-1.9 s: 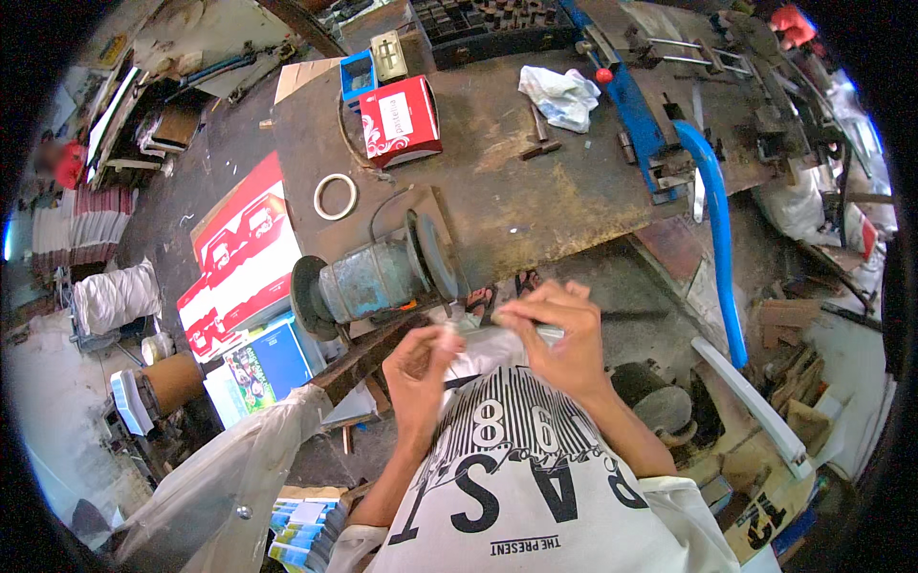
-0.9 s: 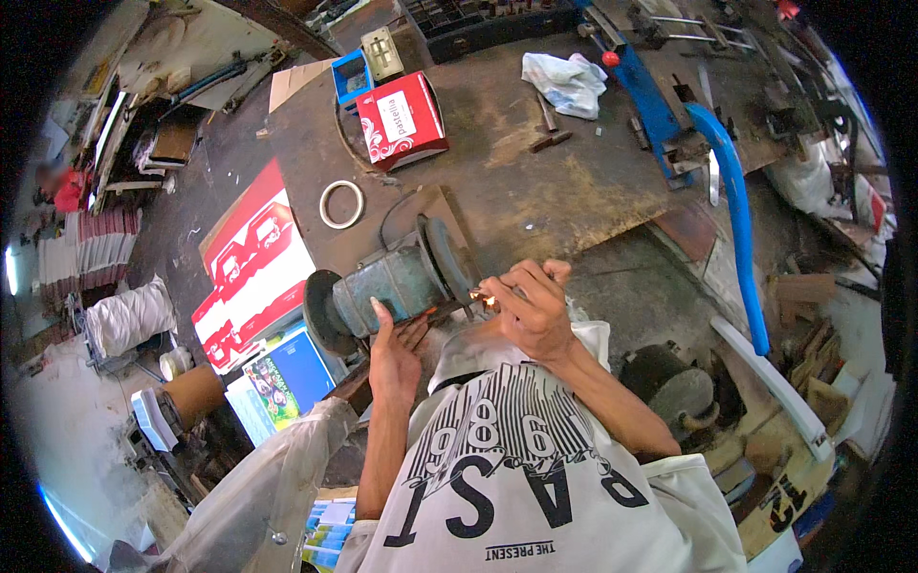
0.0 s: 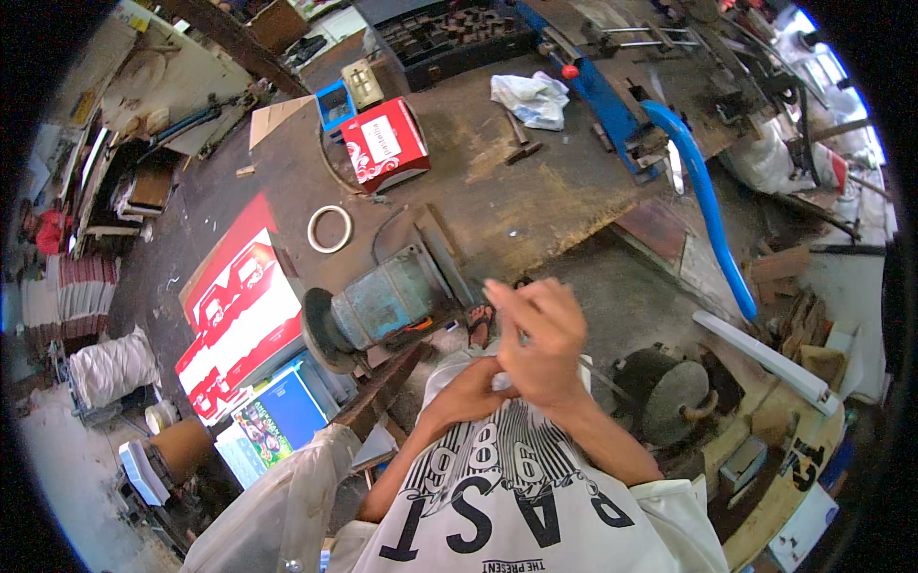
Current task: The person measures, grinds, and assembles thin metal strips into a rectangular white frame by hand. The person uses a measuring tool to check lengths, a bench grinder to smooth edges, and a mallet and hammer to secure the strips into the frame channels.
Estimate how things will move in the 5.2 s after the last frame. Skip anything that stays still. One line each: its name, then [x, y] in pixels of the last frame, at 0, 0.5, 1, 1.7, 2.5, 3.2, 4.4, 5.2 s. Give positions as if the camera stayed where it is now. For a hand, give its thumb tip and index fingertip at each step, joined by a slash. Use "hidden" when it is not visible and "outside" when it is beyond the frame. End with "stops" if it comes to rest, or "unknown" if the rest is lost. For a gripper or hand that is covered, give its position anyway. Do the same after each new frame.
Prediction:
thin steel strip: [552, 351] [635, 296] [615, 333] [585, 335] [687, 480] [658, 510] [653, 513] [646, 530]
left hand: [527, 387]/[531, 361] [555, 381]/[558, 358] [396, 333]/[427, 327] [504, 368]/[508, 360] [694, 477]/[689, 477] [672, 496]/[690, 497] [683, 483]/[698, 479] [672, 500]/[681, 504]
right hand: [515, 310]/[510, 283] [695, 214]/[707, 189] [532, 318]/[519, 296] [559, 328]/[554, 302] [636, 529]/[640, 518] [609, 543]/[603, 541] [612, 539]/[606, 541] [612, 552]/[616, 558]

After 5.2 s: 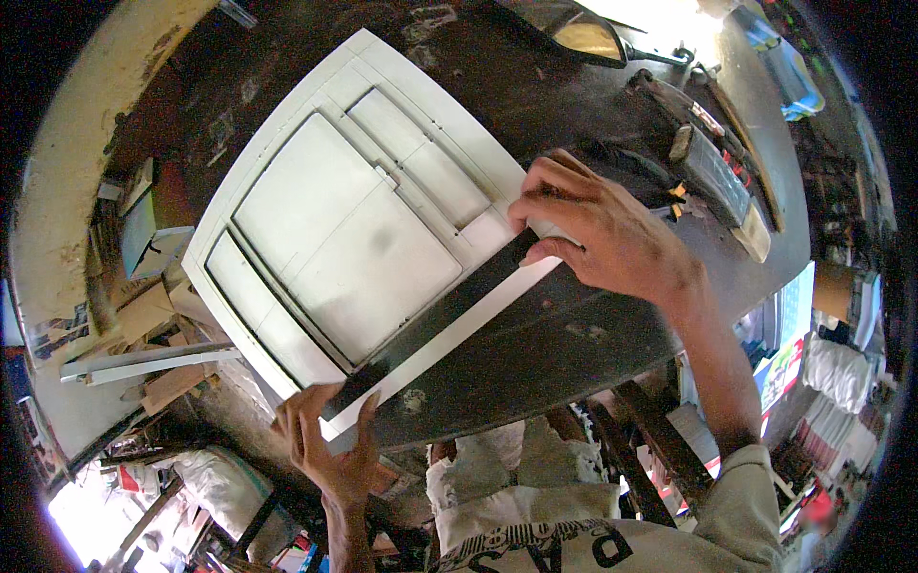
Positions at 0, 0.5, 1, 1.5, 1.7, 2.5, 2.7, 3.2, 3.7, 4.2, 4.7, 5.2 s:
thin steel strip: [430, 324] [456, 297] [462, 301] [446, 317] [445, 320] [433, 331] [433, 331] [194, 536] outside outside outside outside
small dark metal marking piece: hidden hidden hidden [598, 344] [584, 336] [444, 342] [444, 342] hidden hidden hidden hidden hidden
left hand: [367, 394]/[335, 386] [381, 370]/[386, 359] [377, 367]/[385, 353] [381, 378]/[392, 354] [383, 383]/[393, 356] [385, 388]/[394, 354] [386, 389]/[395, 355] outside outside outside outside outside
right hand: [535, 248]/[524, 220] [572, 246]/[529, 236] [581, 251]/[538, 234] [605, 343]/[611, 323] [598, 346]/[598, 327] [453, 348]/[454, 347] [451, 352]/[454, 350] [400, 495]/[406, 440] outside unknown

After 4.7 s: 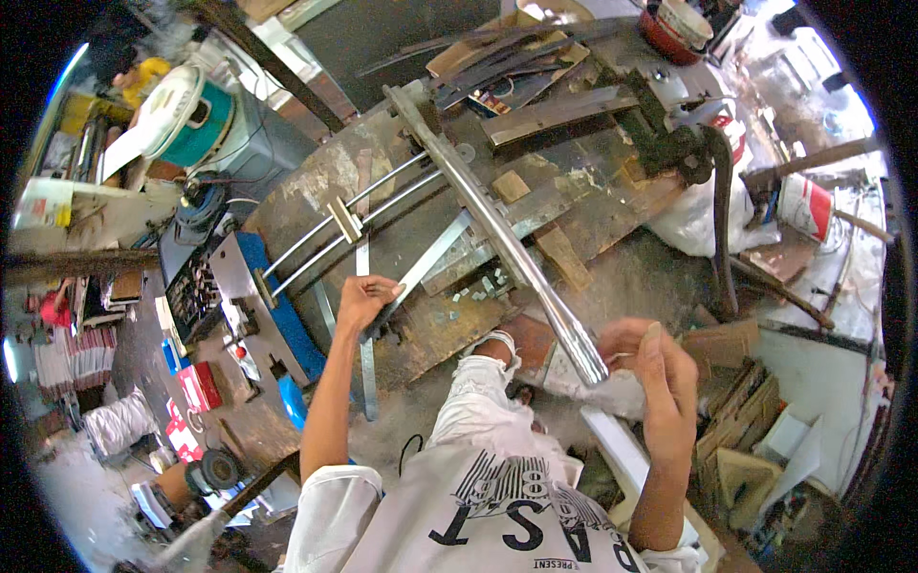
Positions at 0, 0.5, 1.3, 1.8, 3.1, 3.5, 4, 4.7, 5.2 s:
thin steel strip: [420, 268] [499, 247] [503, 253] [506, 250] [563, 53] [366, 220] [465, 263] [507, 261] [499, 277]
chrome cutter lever: [524, 265] [468, 247] [429, 274] [475, 291] [478, 219] [482, 214] [469, 164] [444, 171] [423, 251]
left hand: [399, 290]/[395, 289] [456, 267]/[432, 273] [461, 266]/[441, 273] [459, 270]/[438, 270] [392, 167]/[417, 190] [349, 286]/[338, 291] [412, 303]/[405, 296] [445, 279]/[436, 276] [436, 292]/[426, 291]
right hand: [637, 342]/[610, 351] [506, 333]/[538, 339] [506, 332]/[540, 331] [527, 365]/[546, 365] [612, 93]/[612, 96] [553, 288]/[563, 253] [484, 296]/[552, 250] [508, 307]/[531, 311] [520, 412]/[550, 411]

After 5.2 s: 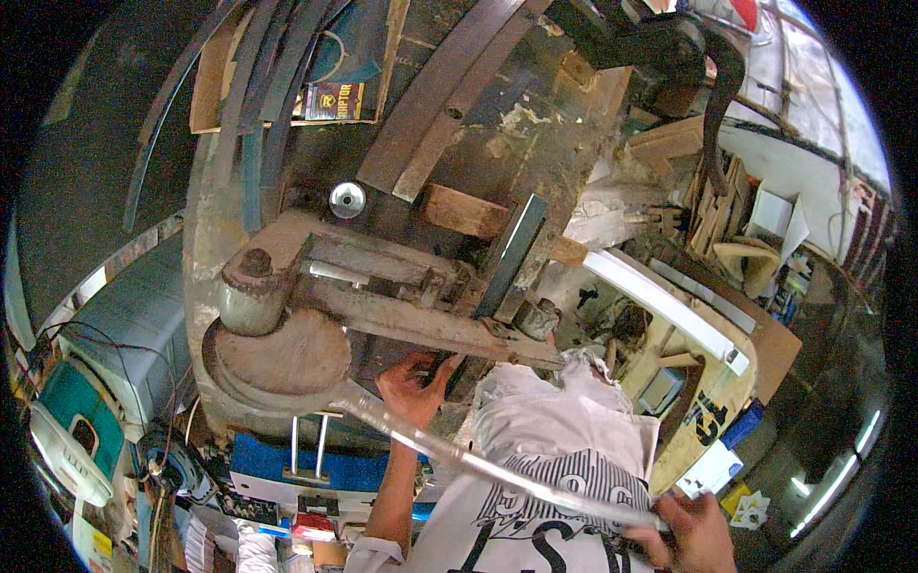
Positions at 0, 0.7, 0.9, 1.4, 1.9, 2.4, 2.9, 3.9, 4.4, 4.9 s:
thin steel strip: [492, 294] [381, 376] [436, 392] [510, 486] [501, 517] [553, 478] [550, 474] stops
chrome cutter lever: [485, 464] [578, 444] [578, 444] [578, 444] hidden hidden hidden hidden hidden hidden
left hand: [447, 360]/[435, 363] [382, 480]/[382, 484] [448, 512]/[446, 514] [552, 542]/[532, 536] [554, 524]/[538, 527] [573, 493]/[573, 493] [568, 479]/[569, 482] stops
right hand: [631, 513]/[644, 486] [590, 410]/[582, 412] [478, 466]/[466, 454] [543, 526]/[541, 544] [527, 554]/[517, 549] [544, 517]/[541, 514] [551, 509]/[558, 508] [548, 507]/[556, 505] [517, 525]/[530, 524] [522, 518]/[518, 524]

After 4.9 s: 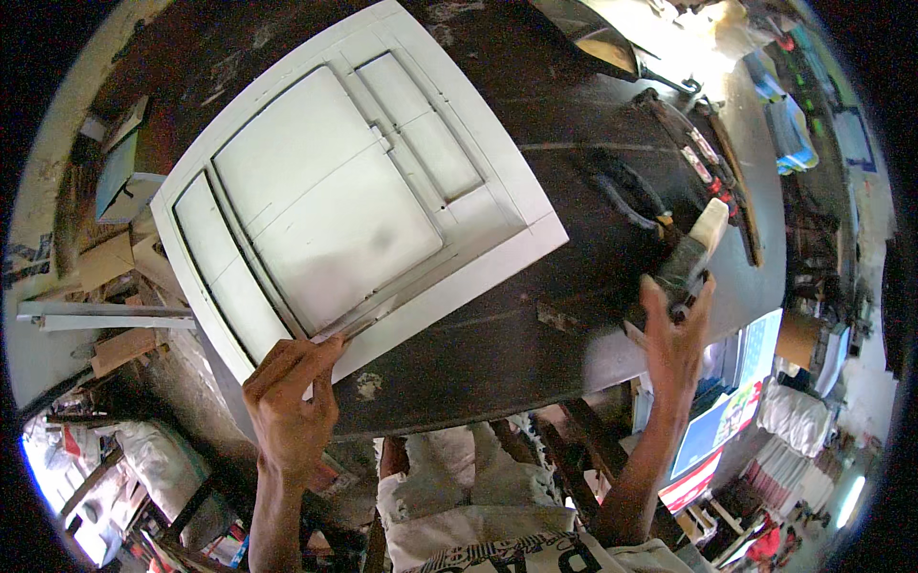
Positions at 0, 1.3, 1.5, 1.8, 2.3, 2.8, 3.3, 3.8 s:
thin steel strip: [423, 286] [392, 302] [398, 302] [394, 310] [464, 209] stops
white rectangular frame board: [344, 201] [344, 201] [344, 201] [344, 201] [344, 201] [344, 201] [337, 210] [334, 259]
black-wrapped mallet block with pale tip: [686, 265] [450, 307] [455, 310] [443, 335] [383, 350] [405, 382] [464, 387] [637, 356]
left hand: [323, 358]/[334, 338] [339, 349]/[351, 329] [341, 349]/[354, 330] [344, 353]/[351, 335] [292, 405]/[258, 390] [290, 425]/[231, 390] [273, 378]/[276, 317] [459, 425]/[424, 382]
right hand: [664, 285]/[706, 270] [472, 373]/[480, 298] [474, 372]/[480, 295] [449, 393]/[460, 323] [411, 411]/[405, 348] [399, 425]/[400, 371] [452, 466]/[497, 375] [630, 354]/[698, 257]

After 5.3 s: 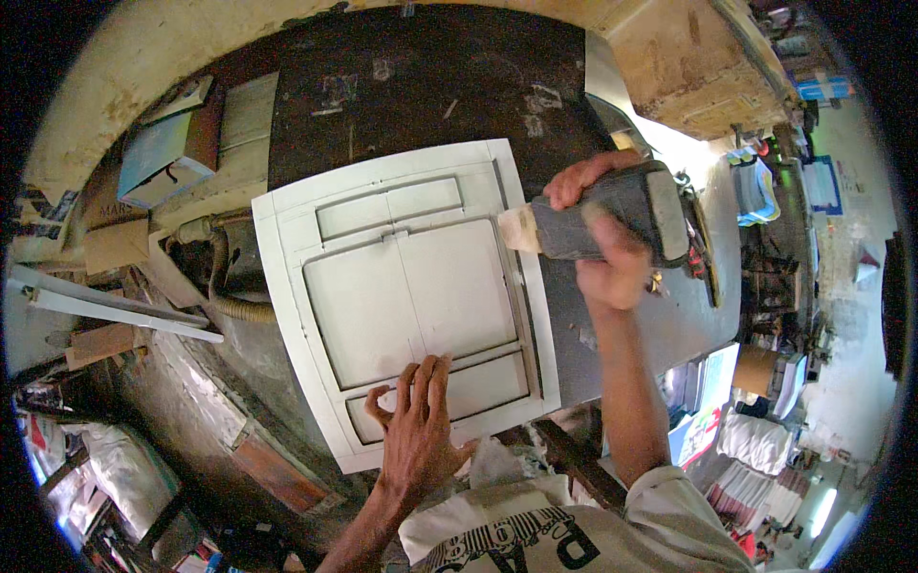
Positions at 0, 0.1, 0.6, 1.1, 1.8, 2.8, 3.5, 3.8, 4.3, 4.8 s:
white rectangular frame board: [409, 301] [409, 301] [409, 301] [409, 301] [409, 301] [409, 301] [409, 301] [409, 301] [418, 278] [438, 302]
black-wrapped mallet block with pale tip: [595, 219] [597, 210] [593, 168] [634, 197] [671, 343] [603, 184] [589, 194] [617, 252] [690, 281] [666, 309]
left hand: [470, 443]/[442, 358] [470, 441]/[441, 358] [479, 438]/[446, 359] [490, 431]/[454, 355] [496, 419]/[459, 342] [499, 422]/[458, 349] [502, 424]/[463, 361] [503, 423]/[460, 358] [497, 427]/[432, 348] [549, 365]/[470, 327]
right hand: [620, 245]/[623, 193] [606, 220]/[609, 171] [629, 157]/[614, 126] [659, 193]/[644, 160] [661, 346]/[652, 287] [651, 181]/[631, 141] [667, 147]/[637, 117] [656, 240]/[636, 191] [675, 274]/[666, 260] [706, 243]/[706, 246]

